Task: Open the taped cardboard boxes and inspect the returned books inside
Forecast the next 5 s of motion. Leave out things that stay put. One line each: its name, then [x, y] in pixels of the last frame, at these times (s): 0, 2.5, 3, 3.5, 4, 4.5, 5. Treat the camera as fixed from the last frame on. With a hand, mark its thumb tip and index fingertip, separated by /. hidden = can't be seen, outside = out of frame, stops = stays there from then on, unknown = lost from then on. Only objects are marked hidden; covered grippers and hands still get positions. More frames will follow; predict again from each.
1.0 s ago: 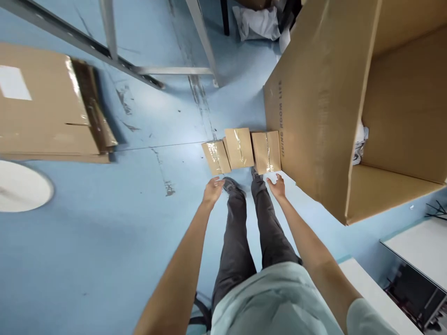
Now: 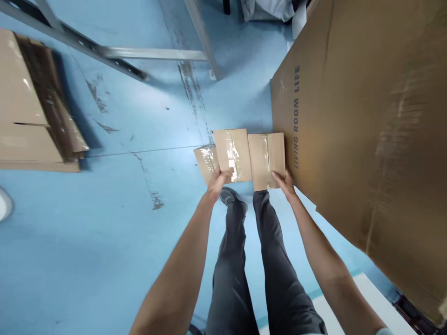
small taped cardboard box: [233, 155] hidden outside outside outside outside outside
small taped cardboard box: [267, 161] outside outside outside outside outside outside
left hand: [230, 172]/[229, 165] outside outside outside outside outside outside
right hand: [272, 172]/[278, 168] outside outside outside outside outside outside

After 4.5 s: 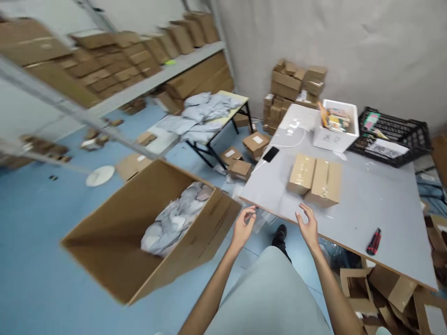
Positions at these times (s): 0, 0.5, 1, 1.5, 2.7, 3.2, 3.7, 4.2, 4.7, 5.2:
small taped cardboard box: hidden hidden [134, 216] [134, 216] [134, 216] [123, 221] [111, 227] [17, 208] outside [27, 316]
small taped cardboard box: hidden hidden hidden [143, 220] [143, 220] [163, 226] [127, 227] [20, 222] outside outside
small taped cardboard box: hidden hidden hidden [153, 223] [153, 223] [163, 226] [133, 225] outside outside hidden
left hand: [255, 215]/[254, 215] outside outside outside [73, 227]/[76, 228] unknown
right hand: [297, 212]/[298, 206] outside/[124, 334] outside outside [113, 226]/[131, 229] [158, 226]/[168, 228] [125, 227]/[140, 227] outside/[3, 236] outside unknown

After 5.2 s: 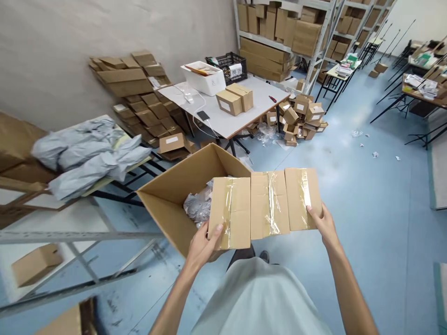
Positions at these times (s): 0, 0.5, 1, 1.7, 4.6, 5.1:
small taped cardboard box: [229, 102] [229, 102] [229, 102] [229, 102] [211, 87] [210, 84]
small taped cardboard box: [241, 97] [241, 97] [241, 97] [241, 97] [223, 85] [224, 78]
small taped cardboard box: [230, 213] [259, 144] [272, 107] [257, 78] [232, 72] [230, 64]
small taped cardboard box: [270, 204] [286, 140] [290, 106] [269, 79] [238, 70] [238, 69]
small taped cardboard box: [304, 198] [311, 125] [309, 92] [278, 64] hidden [243, 63]
left hand: [221, 224]/[219, 223] [258, 143]/[253, 153] [272, 105]/[266, 116] [256, 81]/[254, 91] [218, 90]/[213, 95] [220, 89]/[212, 89]
right hand: [308, 205]/[310, 196] [315, 131]/[316, 132] [312, 98]/[311, 102] [281, 68]/[282, 73] unknown

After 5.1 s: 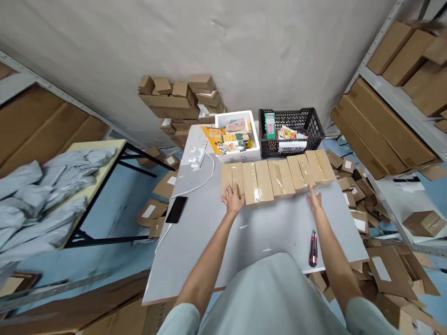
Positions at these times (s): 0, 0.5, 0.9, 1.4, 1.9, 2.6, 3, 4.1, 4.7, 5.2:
small taped cardboard box: [232, 180] [226, 188] [236, 249] [251, 238] [247, 234] [249, 244] [250, 245] [251, 235] [253, 244] [254, 242]
left hand: [241, 194]/[233, 184] [238, 206]/[225, 194] [223, 279]/[228, 253] [230, 264]/[243, 240] [237, 254]/[227, 235] [238, 260]/[233, 241] [232, 246]/[232, 238] [232, 252]/[231, 242] [232, 244]/[233, 239] [236, 260]/[233, 248]
right hand: [310, 186]/[319, 190] [278, 222]/[287, 218] [269, 203]/[275, 199] unknown

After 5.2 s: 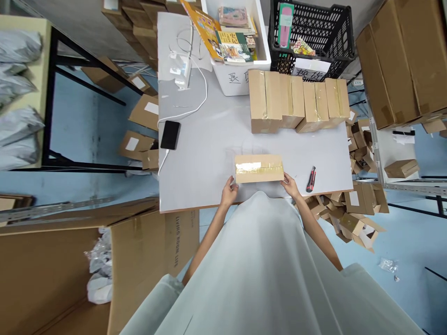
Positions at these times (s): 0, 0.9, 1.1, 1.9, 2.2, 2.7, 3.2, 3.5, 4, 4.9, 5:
small taped cardboard box: [259, 168] [261, 179] [261, 187] [258, 167] [258, 166] [257, 165] [256, 158] [261, 157] [279, 152] [264, 160] [263, 160]
left hand: [239, 184]/[235, 176] [243, 179]/[239, 171] [240, 180]/[237, 175] [234, 168]/[236, 169] [233, 172]/[238, 174] [237, 168]/[236, 162] [234, 160]/[238, 162] [237, 159]/[242, 164] [266, 163]/[264, 156] [248, 164]/[242, 158] [248, 165]/[242, 158]
right hand: [278, 179]/[278, 171] [279, 175]/[279, 167] [280, 176]/[279, 171] [277, 171]/[277, 165] [275, 179]/[277, 169] [277, 165]/[278, 158] [274, 160]/[274, 156] [281, 157]/[279, 156] [292, 160]/[289, 155] [286, 159]/[285, 157] [283, 164]/[283, 161]

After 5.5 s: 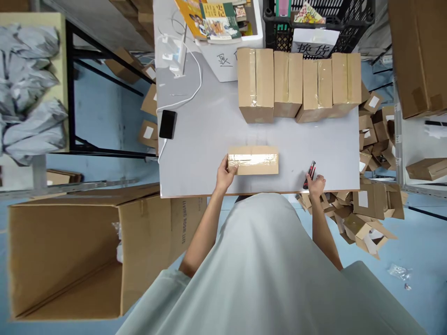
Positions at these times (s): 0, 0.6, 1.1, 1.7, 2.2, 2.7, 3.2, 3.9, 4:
red and black utility knife: [310, 173] [300, 163] [245, 165] [239, 166] [234, 165] [291, 162] [299, 163] [310, 169] [307, 169]
left hand: [238, 164]/[230, 153] [235, 166]/[232, 155] [235, 167]/[237, 155] [233, 170]/[238, 157] [235, 167]/[237, 155] [239, 167]/[238, 156] [260, 166]/[260, 149] [280, 177]/[287, 146] [279, 177]/[285, 143]
right hand: [307, 174]/[315, 174] [298, 166]/[303, 163] [253, 169]/[247, 160] [246, 168]/[238, 163] [239, 169]/[233, 165] [289, 167]/[278, 163] [304, 168]/[291, 162] [306, 173]/[310, 165] [304, 172]/[307, 165]

